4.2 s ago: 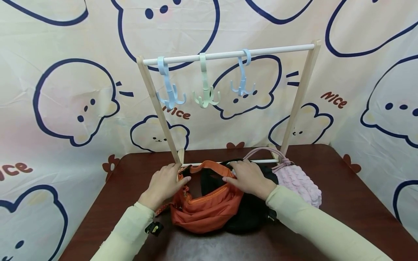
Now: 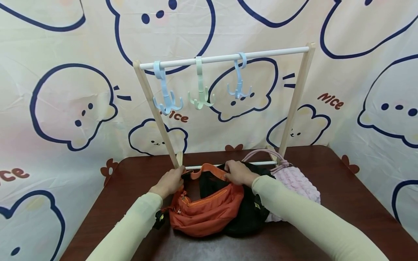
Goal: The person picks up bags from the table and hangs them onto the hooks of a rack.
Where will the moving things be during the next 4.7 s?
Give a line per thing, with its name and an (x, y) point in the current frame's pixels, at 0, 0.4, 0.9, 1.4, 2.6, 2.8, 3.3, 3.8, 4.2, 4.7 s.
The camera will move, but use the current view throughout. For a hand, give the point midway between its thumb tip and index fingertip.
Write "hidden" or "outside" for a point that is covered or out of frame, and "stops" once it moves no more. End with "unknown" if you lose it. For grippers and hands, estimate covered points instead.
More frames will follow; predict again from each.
left hand: (180, 177) (181, 177) (181, 173) (180, 174) (175, 181) (175, 181) (171, 182) (169, 182) (168, 180) (166, 177)
right hand: (222, 175) (223, 173) (224, 172) (225, 174) (231, 178) (232, 178) (230, 179) (228, 177) (226, 175) (222, 171)

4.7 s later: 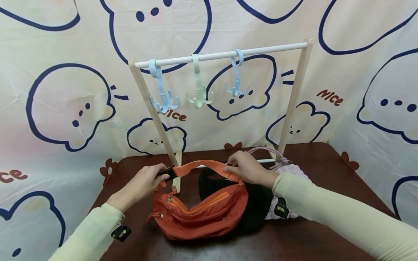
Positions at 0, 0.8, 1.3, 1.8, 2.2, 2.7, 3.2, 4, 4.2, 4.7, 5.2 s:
orange waist bag: (200, 210) (196, 202) (193, 198) (190, 193) (189, 192) (187, 190) (185, 188) (184, 184) (183, 183) (180, 180) (176, 177)
left hand: (164, 177) (161, 171) (159, 165) (156, 160) (154, 159) (151, 155) (149, 152) (147, 146) (146, 144) (142, 139) (138, 136)
right hand: (220, 170) (217, 164) (213, 160) (210, 156) (209, 154) (206, 150) (204, 146) (203, 143) (202, 142) (199, 138) (196, 135)

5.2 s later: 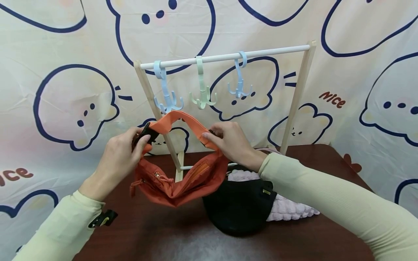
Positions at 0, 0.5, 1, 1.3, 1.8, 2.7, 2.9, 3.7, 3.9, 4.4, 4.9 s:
orange waist bag: (180, 177) (178, 174) (176, 171) (173, 169) (171, 166) (165, 160) (165, 159) (167, 161) (169, 162) (170, 165) (171, 168)
left hand: (142, 135) (141, 131) (139, 126) (137, 124) (135, 119) (126, 110) (125, 109) (130, 113) (131, 116) (133, 122) (136, 127)
right hand: (200, 135) (199, 132) (197, 128) (194, 126) (191, 121) (184, 119) (184, 118) (186, 122) (188, 124) (189, 128) (190, 132)

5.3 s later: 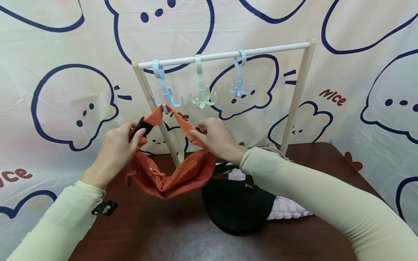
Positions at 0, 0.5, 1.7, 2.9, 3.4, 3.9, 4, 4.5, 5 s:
orange waist bag: (170, 170) (172, 170) (174, 170) (178, 170) (180, 169) (181, 168) (181, 168) (184, 165) (185, 164)
left hand: (137, 130) (142, 131) (151, 133) (157, 136) stops

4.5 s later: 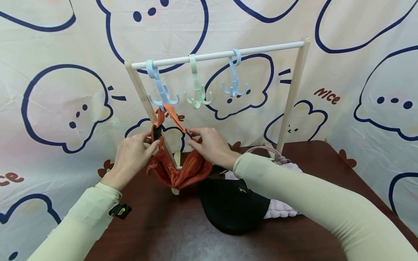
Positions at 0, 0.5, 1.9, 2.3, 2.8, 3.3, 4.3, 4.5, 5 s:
left hand: (154, 138) (153, 139) (148, 143) (151, 144) (157, 147) (165, 151) (181, 160) (183, 161) (186, 165)
right hand: (182, 136) (184, 135) (195, 136) (199, 141) (206, 147) (209, 150) (219, 161) (221, 163) (224, 164)

